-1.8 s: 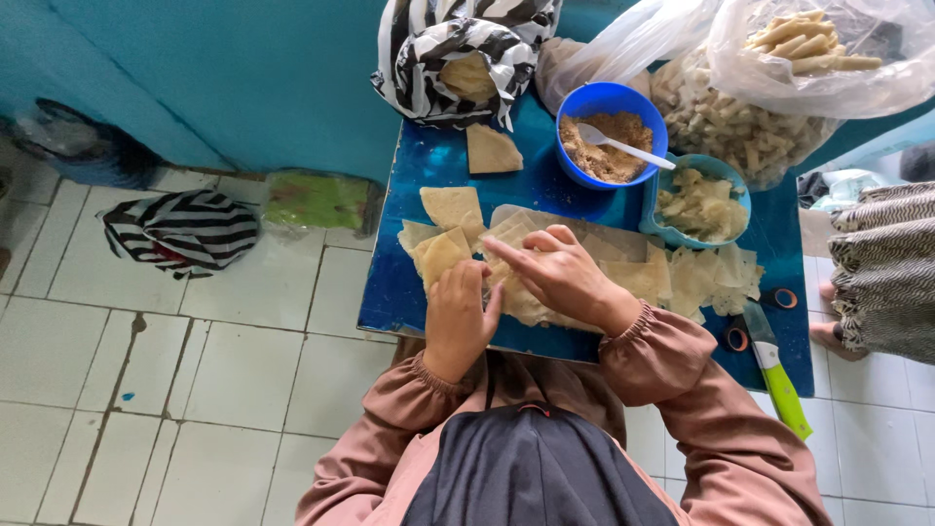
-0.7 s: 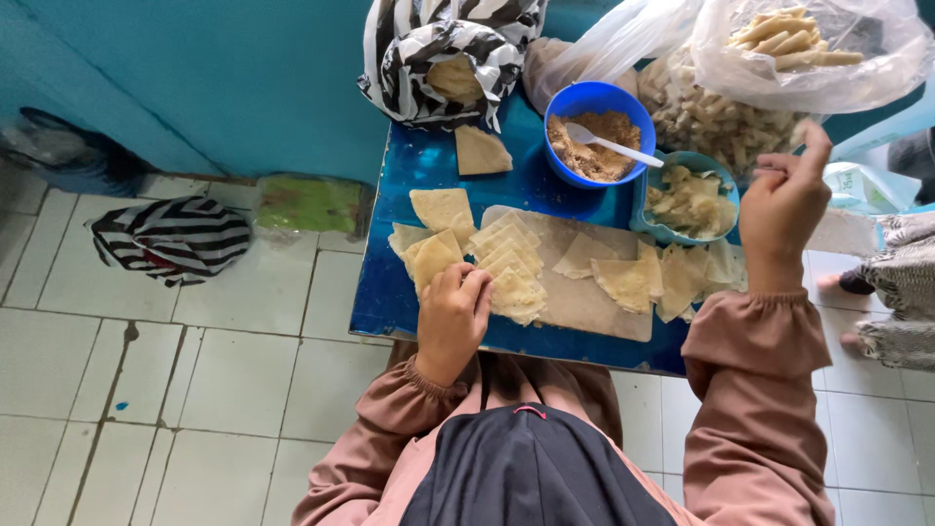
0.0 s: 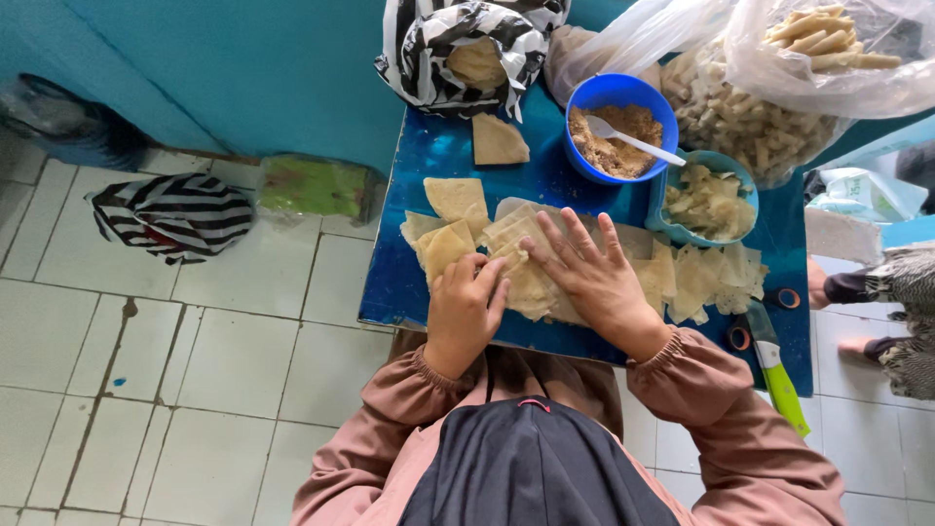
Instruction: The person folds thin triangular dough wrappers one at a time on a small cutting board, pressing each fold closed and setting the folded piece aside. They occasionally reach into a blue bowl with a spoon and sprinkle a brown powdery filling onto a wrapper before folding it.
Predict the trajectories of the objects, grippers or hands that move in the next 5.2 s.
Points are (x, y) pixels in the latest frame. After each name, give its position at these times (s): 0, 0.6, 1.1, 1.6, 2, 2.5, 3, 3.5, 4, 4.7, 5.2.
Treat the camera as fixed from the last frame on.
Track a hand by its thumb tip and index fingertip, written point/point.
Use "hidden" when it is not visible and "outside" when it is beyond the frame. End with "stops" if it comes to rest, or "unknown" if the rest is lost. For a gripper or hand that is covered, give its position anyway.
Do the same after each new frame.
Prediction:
thin triangular dough wrapper: (647, 279) (647, 279) (647, 279) (647, 279) (647, 279) (647, 279) (647, 279) (647, 279) (647, 279) (660, 263) (692, 285)
left hand: (506, 285)/(502, 259) (507, 284)/(502, 255) (502, 270)/(500, 242) (503, 271)/(502, 236) (503, 269)/(502, 234) (504, 272)/(502, 235) (504, 272)/(502, 235) (503, 271)/(501, 234) (502, 273)/(499, 237) (497, 275)/(494, 241) (490, 270)/(488, 253)
right hand: (572, 268)/(527, 236) (578, 243)/(513, 235) (574, 221)/(535, 193) (564, 228)/(532, 196) (560, 264)/(512, 232) (575, 233)/(551, 194) (559, 263)/(522, 225) (602, 227)/(591, 198) (671, 268)/(666, 227) (598, 266)/(605, 222) (705, 298)/(694, 248)

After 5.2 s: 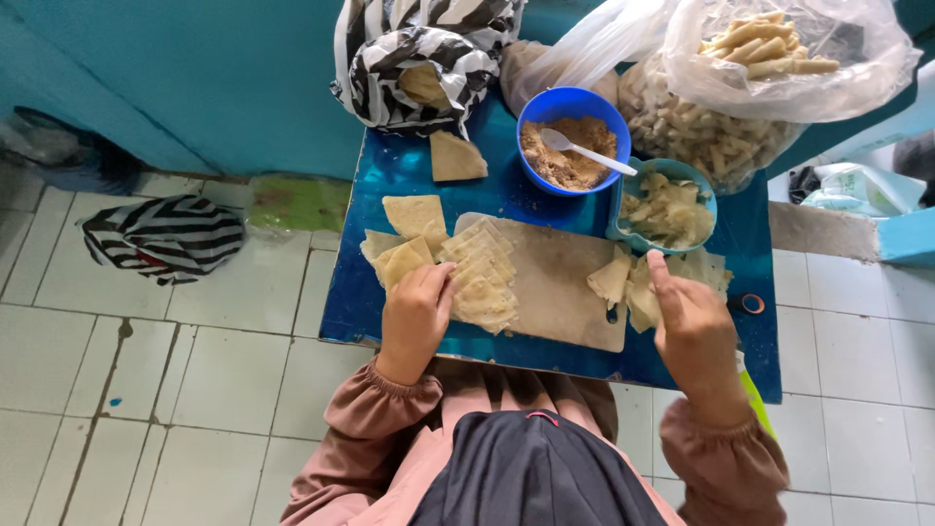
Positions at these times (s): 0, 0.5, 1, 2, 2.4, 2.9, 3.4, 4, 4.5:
white plastic spoon: (586, 152) (586, 152) (586, 152) (583, 129) (625, 134) (606, 292) (578, 316) (580, 157) (580, 157)
thin triangular dough wrapper: (642, 293) (675, 312) stops
thin triangular dough wrapper: (485, 302) (484, 304) (552, 295) (558, 295) (555, 297) (550, 300) stops
left hand: (455, 284)/(452, 267) (465, 278)/(452, 271) (475, 292)/(475, 277) (535, 294)/(537, 277) (536, 293)/(538, 278) (528, 301)/(528, 278) (527, 297)/(528, 272) (533, 304)/(534, 292) (537, 306)/(533, 300)
right hand: (670, 305)/(654, 255) (510, 326)/(480, 296) (588, 318)/(573, 283) (591, 98)/(578, 106) (670, 116)/(648, 116) (654, 287)/(630, 281) (608, 345)/(597, 328) (620, 168)/(632, 146) (567, 303)/(577, 304)

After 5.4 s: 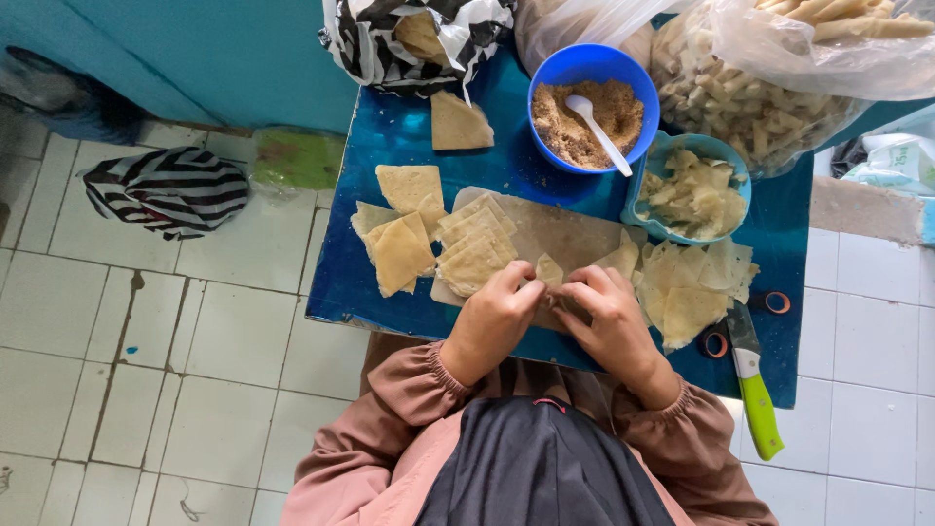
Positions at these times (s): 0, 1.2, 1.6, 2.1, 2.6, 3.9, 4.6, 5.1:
white plastic spoon: (599, 133) (599, 133) (599, 133) (599, 133) (599, 133) (599, 133) (601, 136) (602, 97)
thin triangular dough wrapper: (548, 278) (547, 273) (553, 278) (551, 266) (548, 254) hidden hidden hidden
thin triangular dough wrapper: hidden hidden hidden hidden hidden (515, 275) (543, 290) (555, 291)
left hand: (537, 297)/(539, 291) (539, 286)/(539, 271) (539, 283)/(548, 270) (536, 277)/(541, 269) (492, 280)/(504, 233) (465, 250)/(459, 246) (478, 272)/(473, 262) (529, 295)/(522, 289)
right hand: (559, 310)/(559, 295) (554, 285)/(559, 281) (557, 285)/(562, 274) (553, 279)/(560, 269) (564, 275)/(559, 238) (560, 314)/(552, 297) (612, 164)/(638, 142) (600, 86)/(602, 82)

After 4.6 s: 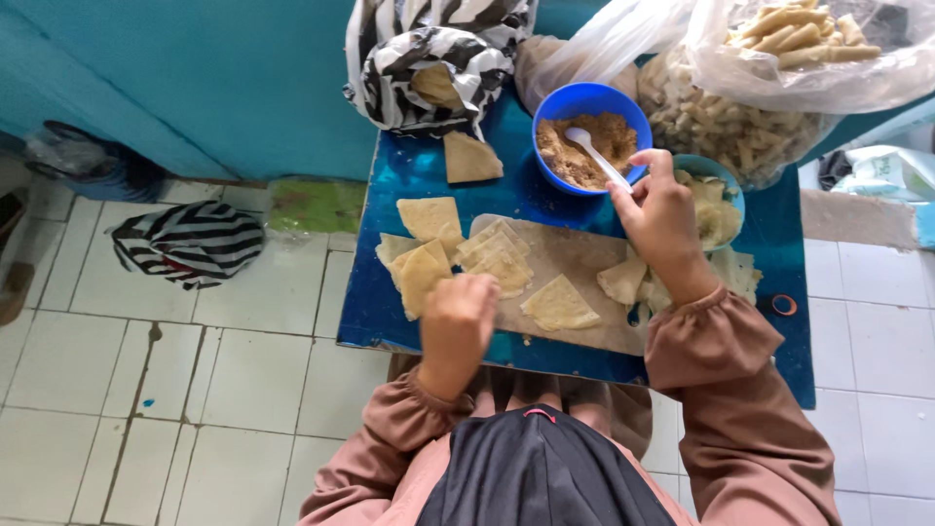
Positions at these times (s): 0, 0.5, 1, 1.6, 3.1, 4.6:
white plastic spoon: (600, 159) (599, 125) (634, 125) (615, 298) (595, 161) (595, 161)
left hand: (496, 292)/(491, 283) (546, 311)/(539, 306) (537, 305)/(538, 289) (530, 311)/(533, 283) (549, 320)/(543, 309) (537, 315)/(537, 306)
right hand: (613, 184)/(635, 163) (596, 116)/(598, 112) (679, 90)/(663, 98) (663, 296)/(651, 293) (582, 317)/(587, 309) (561, 321)/(564, 312)

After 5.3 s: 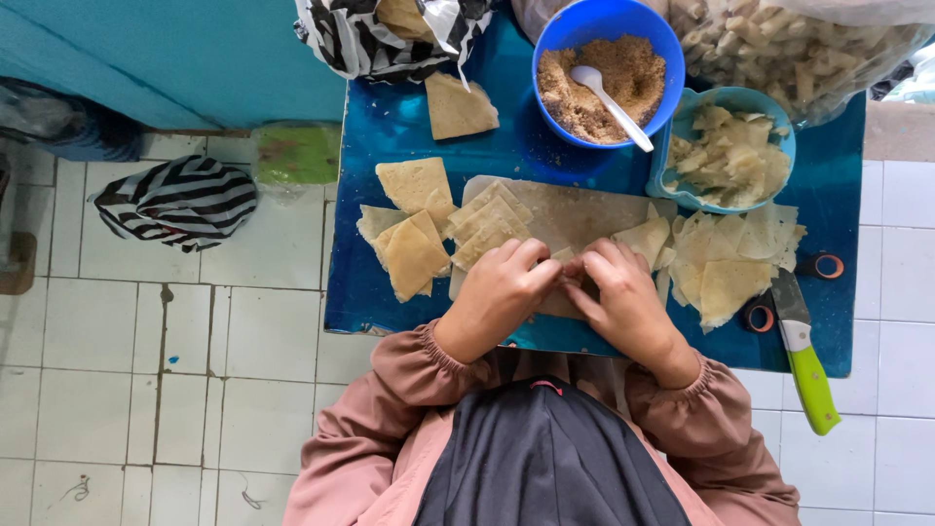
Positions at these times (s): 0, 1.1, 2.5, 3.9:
white plastic spoon: (612, 105) (612, 105) (612, 105) (624, 66)
thin triangular dough wrapper: hidden hidden (500, 242) (563, 269)
left hand: (548, 283)/(551, 273) (544, 292)/(556, 256) (477, 226)/(470, 220) (543, 278)/(540, 265)
right hand: (567, 287)/(574, 272) (579, 287)/(576, 261) (541, 280)/(525, 260) (652, 43)/(648, 52)

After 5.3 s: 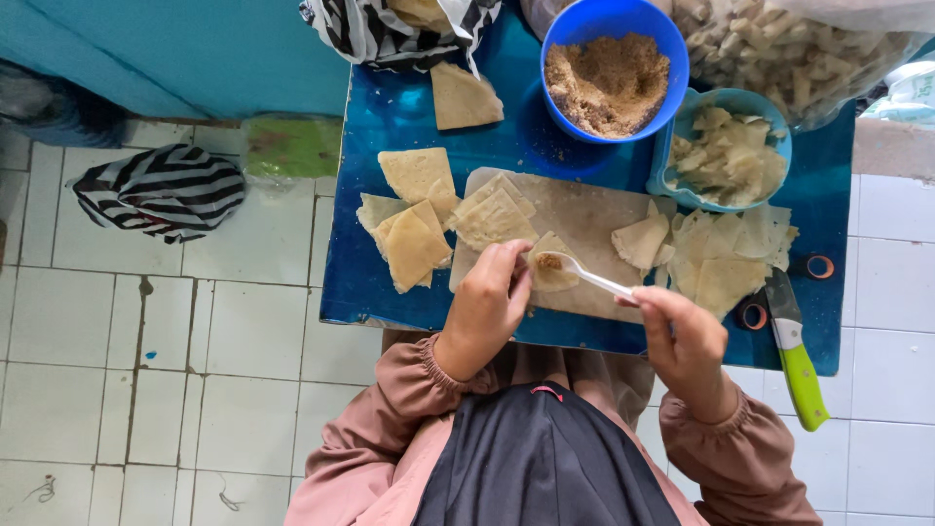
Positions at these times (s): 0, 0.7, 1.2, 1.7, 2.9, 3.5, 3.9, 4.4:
white plastic spoon: (596, 281) (662, 176) (625, 99) stops
left hand: (528, 273)/(527, 242) (544, 272)/(541, 251) (546, 275)/(541, 264) (548, 277)/(541, 259) (535, 271)/(538, 260) (545, 263)/(532, 260) (536, 254)/(531, 240) (533, 289)/(542, 270)
right hand: (643, 298)/(641, 287) (734, 195)/(719, 190) (579, 255)/(598, 253) (571, 269)/(576, 251) (560, 267)/(567, 262) (561, 262)/(569, 257) (557, 273)/(561, 260) (562, 278)/(563, 268)

